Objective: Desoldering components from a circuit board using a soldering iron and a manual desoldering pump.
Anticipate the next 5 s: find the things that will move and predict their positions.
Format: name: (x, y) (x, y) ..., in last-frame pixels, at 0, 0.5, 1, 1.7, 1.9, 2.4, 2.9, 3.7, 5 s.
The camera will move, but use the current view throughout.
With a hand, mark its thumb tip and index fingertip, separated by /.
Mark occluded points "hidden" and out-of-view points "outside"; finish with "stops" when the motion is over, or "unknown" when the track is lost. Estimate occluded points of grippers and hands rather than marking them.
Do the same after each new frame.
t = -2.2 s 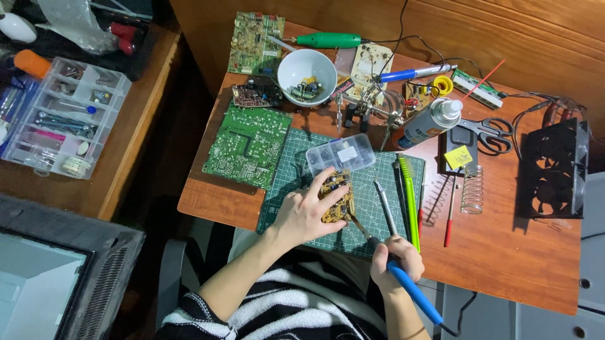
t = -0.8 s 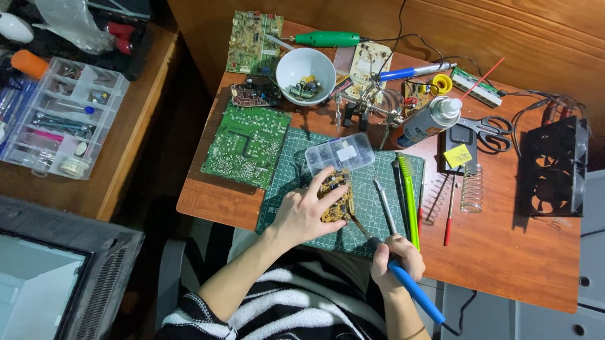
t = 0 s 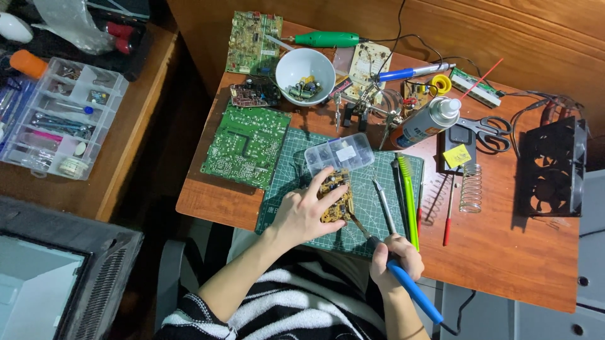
blue-handled soldering iron: (395, 268) (401, 267) (397, 268) (400, 267) (401, 269) (404, 269) (411, 270) (408, 264) (403, 263)
small yellow-brown circuit board: (333, 196) (334, 197) (334, 198) (333, 198) (332, 200) (333, 202) (337, 213) (342, 206) (343, 209)
left hand: (345, 223)/(345, 186) (346, 225)/(348, 187) (346, 224)/(346, 189) (346, 226)/(345, 186) (347, 230)/(340, 182) (348, 234)/(337, 185) (348, 243)/(337, 187) (351, 225)/(339, 190) (350, 225)/(342, 193)
right hand: (382, 245)/(387, 250) (394, 247)/(395, 253) (386, 245)/(388, 249) (392, 246)/(393, 250) (393, 248)/(393, 252) (395, 248)/(395, 254) (407, 251)/(407, 257) (403, 243)/(402, 248) (397, 241)/(398, 246)

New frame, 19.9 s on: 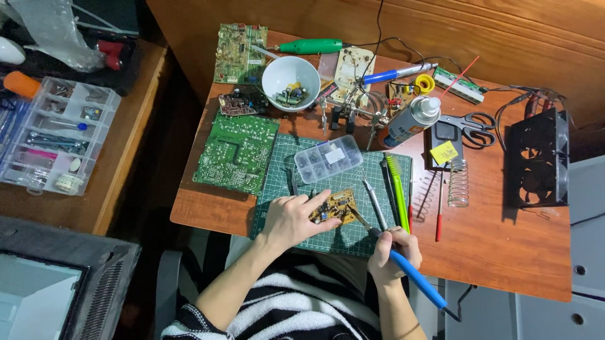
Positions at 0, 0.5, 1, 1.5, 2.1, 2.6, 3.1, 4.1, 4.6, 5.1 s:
right hand: (388, 233)/(387, 241) (388, 236)/(386, 241) (386, 235)/(386, 239) (384, 233)/(385, 239) (390, 234)/(389, 241) (391, 234)/(390, 240) (391, 235)/(391, 241) (400, 232)/(398, 242) (390, 227)/(389, 237) (386, 225)/(387, 236)

